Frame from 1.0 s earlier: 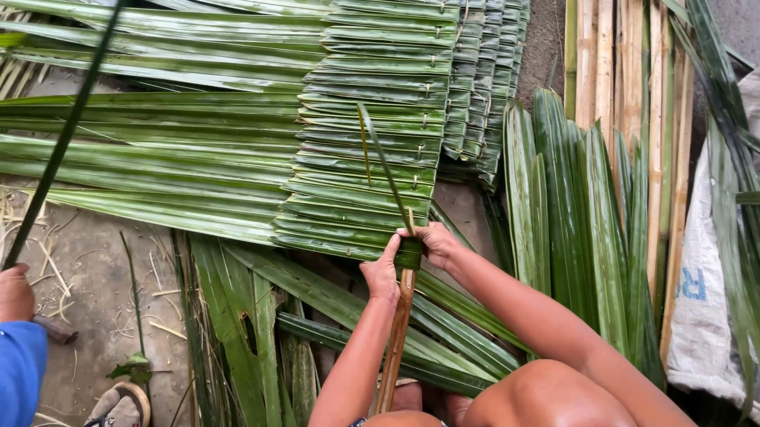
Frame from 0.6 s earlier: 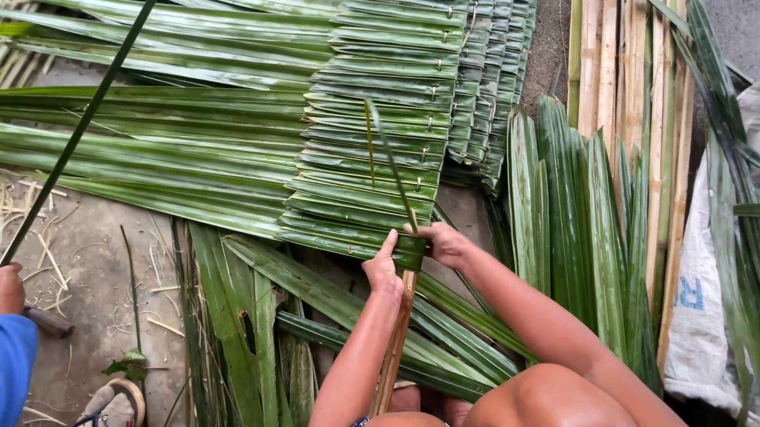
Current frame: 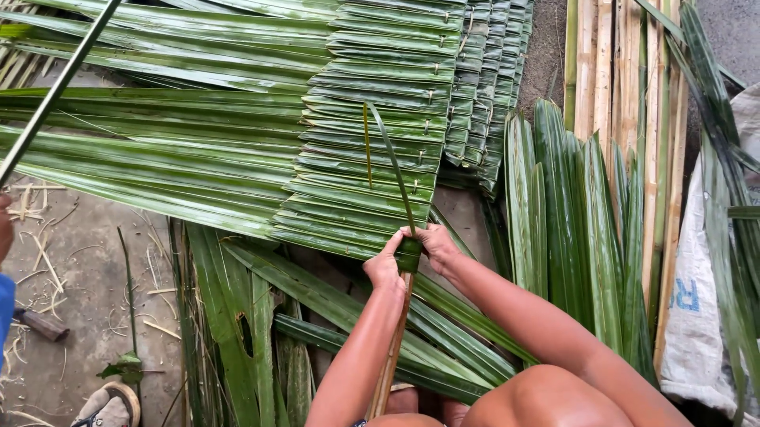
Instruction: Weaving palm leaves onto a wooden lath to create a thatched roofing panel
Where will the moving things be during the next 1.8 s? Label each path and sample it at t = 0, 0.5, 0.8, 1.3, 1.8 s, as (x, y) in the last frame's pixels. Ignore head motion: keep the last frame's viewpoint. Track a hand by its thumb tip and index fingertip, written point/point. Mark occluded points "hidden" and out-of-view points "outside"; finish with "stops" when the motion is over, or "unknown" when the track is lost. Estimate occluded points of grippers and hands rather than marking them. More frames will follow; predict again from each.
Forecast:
thin green stitching strip: (386, 142) (385, 136) (386, 138) (526, 168) (482, 297)
right hand: (402, 231)/(409, 230) (392, 184)/(393, 167) (365, 180)/(371, 177) (430, 178)/(433, 180) (415, 220)/(417, 221)

